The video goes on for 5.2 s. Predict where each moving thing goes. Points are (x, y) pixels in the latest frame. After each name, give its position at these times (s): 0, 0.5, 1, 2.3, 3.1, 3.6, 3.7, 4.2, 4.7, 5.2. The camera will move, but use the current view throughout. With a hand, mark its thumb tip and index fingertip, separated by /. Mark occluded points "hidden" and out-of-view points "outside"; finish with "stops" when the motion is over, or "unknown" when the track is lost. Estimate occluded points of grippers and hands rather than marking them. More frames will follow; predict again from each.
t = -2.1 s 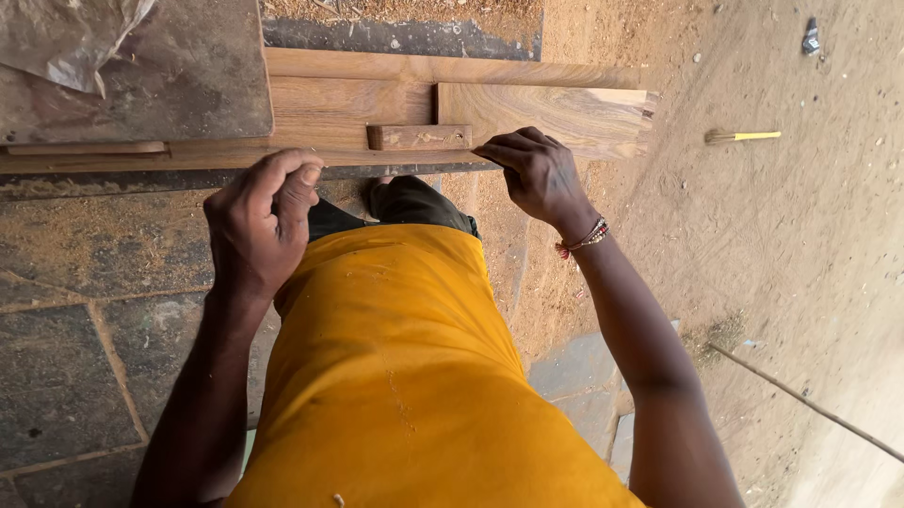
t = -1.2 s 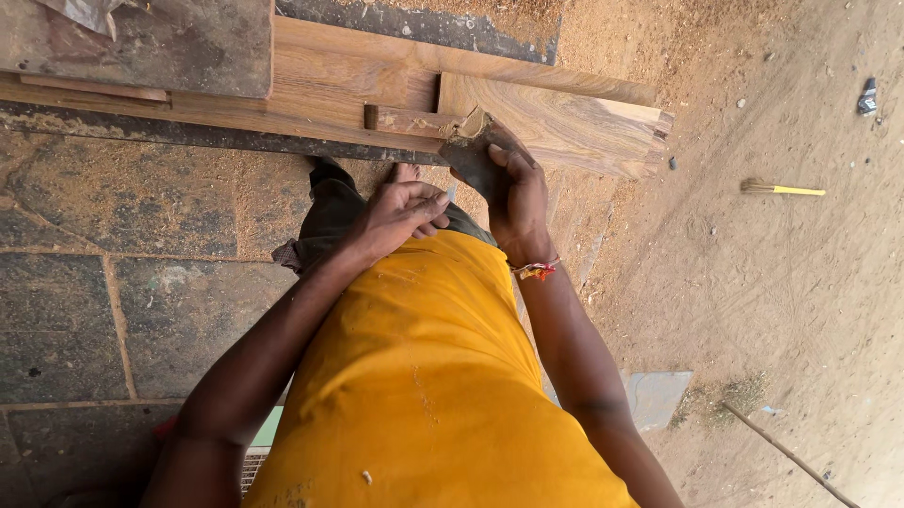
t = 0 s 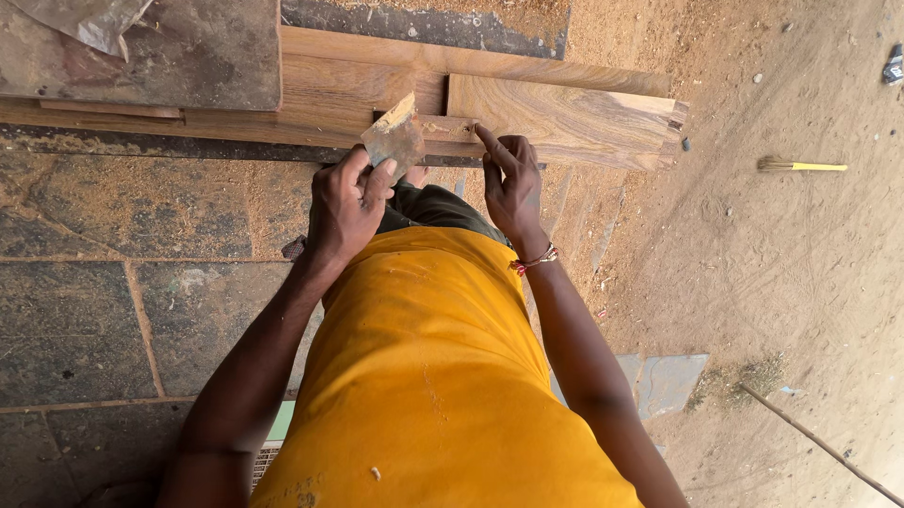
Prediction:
flat metal putty scraper: (394, 141) (421, 170) (400, 151) (387, 144) (393, 150) stops
left hand: (392, 164)/(381, 171) (372, 188)/(396, 164) (357, 175)/(368, 151) (351, 170)/(354, 149) (358, 174)/(360, 153) stops
right hand: (489, 158)/(480, 126) (490, 169)/(477, 123) (490, 172)/(465, 126) (486, 172)/(458, 128) (477, 178)/(460, 128) (482, 168)/(470, 122) (481, 172)/(468, 125) (489, 149)/(469, 113) (505, 151)/(477, 121) (485, 151)/(460, 115)

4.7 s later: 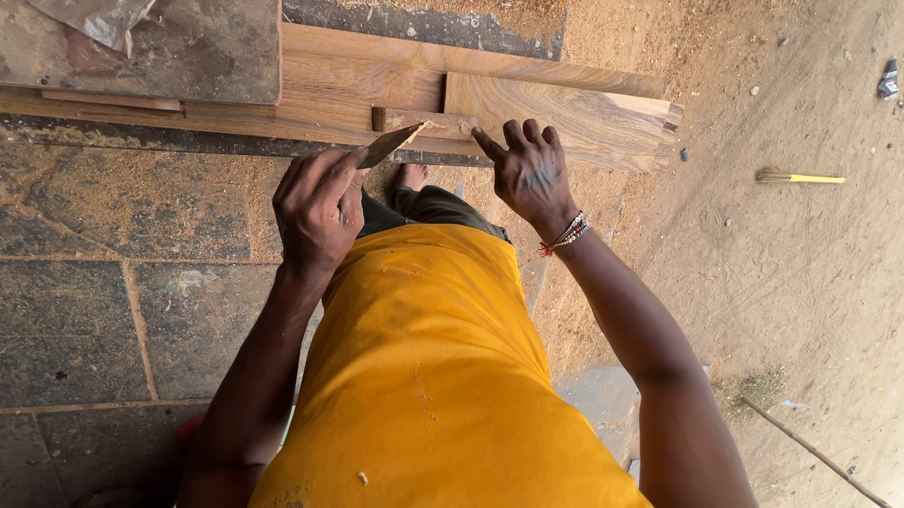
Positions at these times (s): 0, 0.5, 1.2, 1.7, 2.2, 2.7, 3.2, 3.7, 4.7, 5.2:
flat metal putty scraper: (390, 144) (391, 146) (392, 148) (395, 150) (397, 151) (382, 137) (342, 118) (351, 135) (339, 110) (337, 106)
left hand: (354, 170)/(360, 148) (357, 171)/(361, 150) (360, 172)/(362, 150) (364, 173)/(365, 153) (364, 174)/(367, 153) (360, 158)/(353, 155) (325, 138)/(311, 147) (333, 141)/(312, 159) (322, 121)/(295, 130) (319, 117)/(292, 130)
right hand: (503, 152)/(475, 122) (483, 152)/(459, 116) (478, 172)/(462, 126) (461, 176)/(454, 120) (459, 174)/(452, 119) (456, 178)/(453, 131) (422, 174)/(424, 128) (385, 159)/(390, 113) (420, 199)/(429, 158) (434, 209)/(435, 166)

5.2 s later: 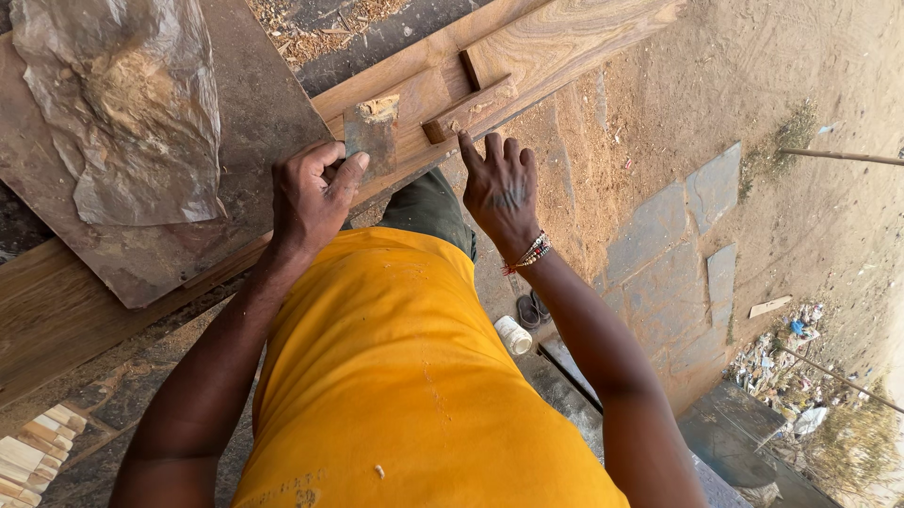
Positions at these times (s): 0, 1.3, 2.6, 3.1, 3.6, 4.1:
flat metal putty scraper: (370, 134) (367, 133) (340, 124) (334, 151) (341, 244) (219, 346)
square brown tile: (141, 120) (141, 120) (141, 120) (141, 120) (141, 120) (149, 95)
crumpled plastic sheet with wood filler: (127, 99) (127, 99) (127, 99) (127, 99) (127, 99) (117, 65)
left hand: (364, 154)/(346, 179) (361, 151)/(340, 180) (341, 146)/(337, 174) (340, 173)/(339, 189) (354, 264)/(354, 259) (233, 361)/(245, 352)
right hand: (483, 165)/(464, 127) (478, 167)/(456, 128) (445, 144)/(435, 95) (432, 148)/(426, 115) (391, 208)/(354, 190) (304, 130)/(269, 16)

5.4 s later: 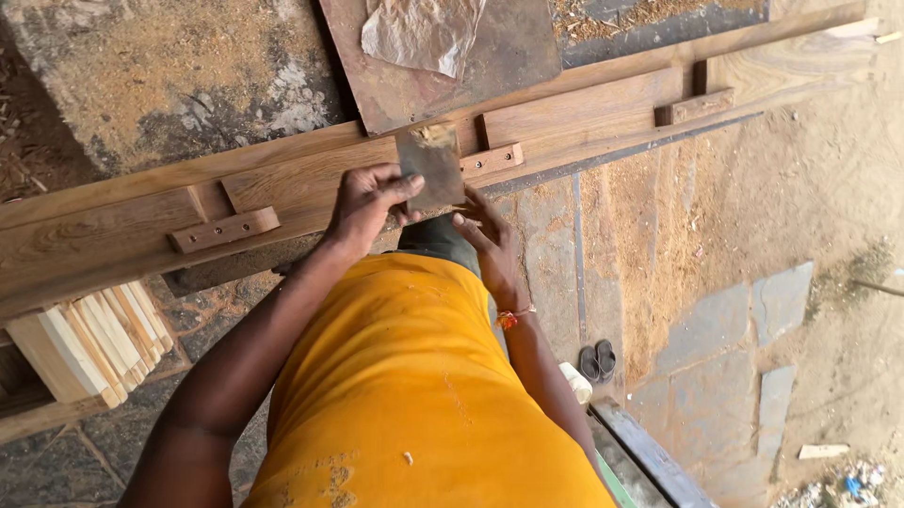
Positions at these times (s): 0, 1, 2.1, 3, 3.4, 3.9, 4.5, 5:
flat metal putty scraper: (429, 167) (476, 189) (490, 179) (489, 177) (497, 187) (502, 177) (511, 190) (496, 188)
left hand: (421, 176)/(417, 189) (376, 166)/(375, 181) (379, 155)/(380, 168) stops
right hand: (459, 214)/(466, 181) (462, 210)/(461, 175) (491, 178)/(478, 162) (498, 192)/(482, 172) (501, 196)/(489, 178) (499, 191)/(498, 158) (519, 200)/(501, 173) (511, 194)/(492, 175)

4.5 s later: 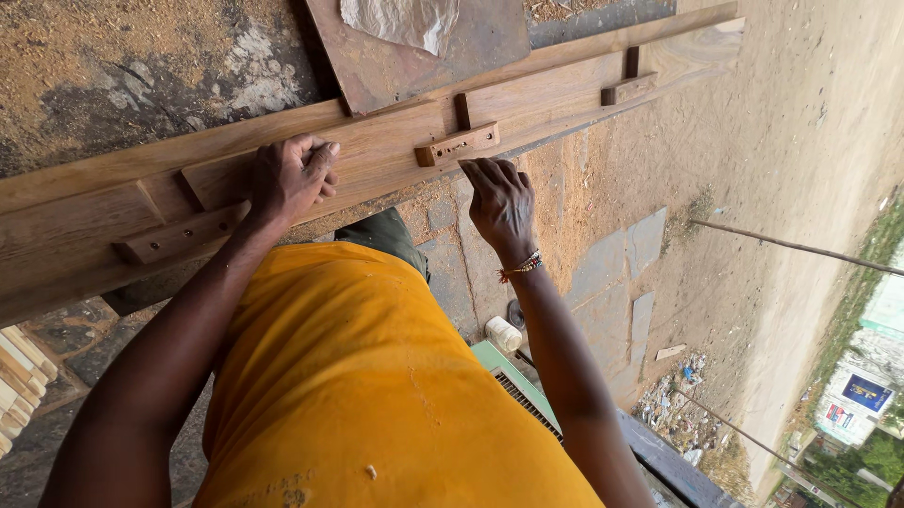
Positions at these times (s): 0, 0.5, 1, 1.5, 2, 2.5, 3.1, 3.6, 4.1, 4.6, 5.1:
flat metal putty scraper: (475, 164) (459, 162) (482, 156) (484, 140) (489, 136) (504, 54) outside outside outside outside (498, 10)
crumpled plastic sheet with wood filler: (401, 20) (401, 20) (401, 20) (401, 20) (401, 20) (401, 20) outside outside outside outside outside
left hand: (349, 128)/(346, 137) (348, 130)/(345, 142) (348, 131)/(344, 143) (347, 122)/(343, 136) (338, 111)/(334, 125) (388, 67)/(368, 66) outside outside outside outside (480, 44)/(457, 21)
right hand: (483, 174)/(465, 148) (474, 168)/(454, 149) (478, 178)/(467, 137) (492, 160)/(464, 132) (491, 152)/(461, 133) (516, 56)/(484, 37) outside outside outside outside outside

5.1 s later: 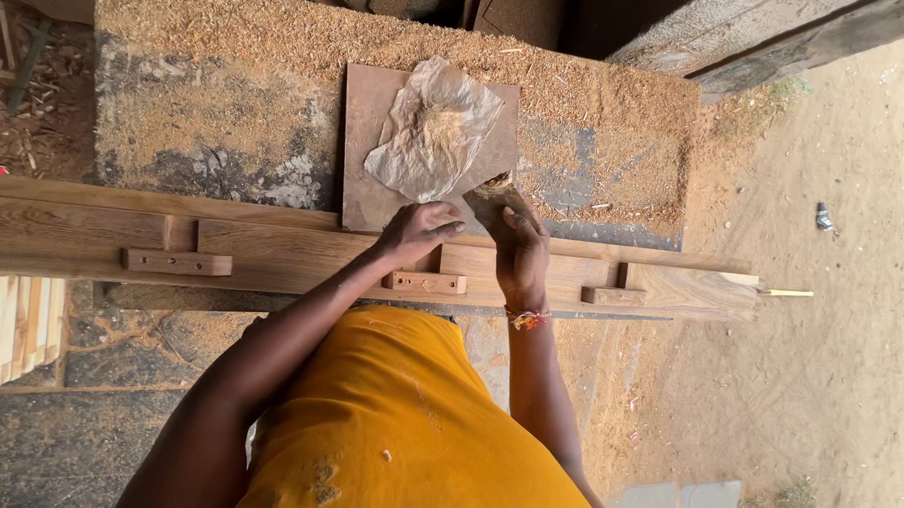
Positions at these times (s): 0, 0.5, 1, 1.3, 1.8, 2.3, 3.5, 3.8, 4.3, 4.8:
flat metal putty scraper: (493, 206) (431, 219) (417, 223) (410, 227) (351, 229) (355, 236) (366, 271) (361, 265) (349, 258) (350, 258)
left hand: (476, 226)/(468, 207) (424, 225)/(426, 228) (411, 229)/(396, 246) (404, 233)/(391, 250) (346, 237)/(343, 248) (356, 236)/(340, 253) (362, 271)/(349, 279) (357, 265)/(346, 273) (345, 258)/(330, 270) (347, 258)/(333, 267)
right hand: (508, 204)/(505, 181) (466, 207)/(457, 185) (454, 218)/(449, 193) (465, 234)/(464, 212) (430, 324)/(434, 293) (405, 316)/(419, 272) (424, 314)/(432, 282) (411, 320)/(425, 276) (417, 327)/(427, 285) (414, 328)/(423, 284)

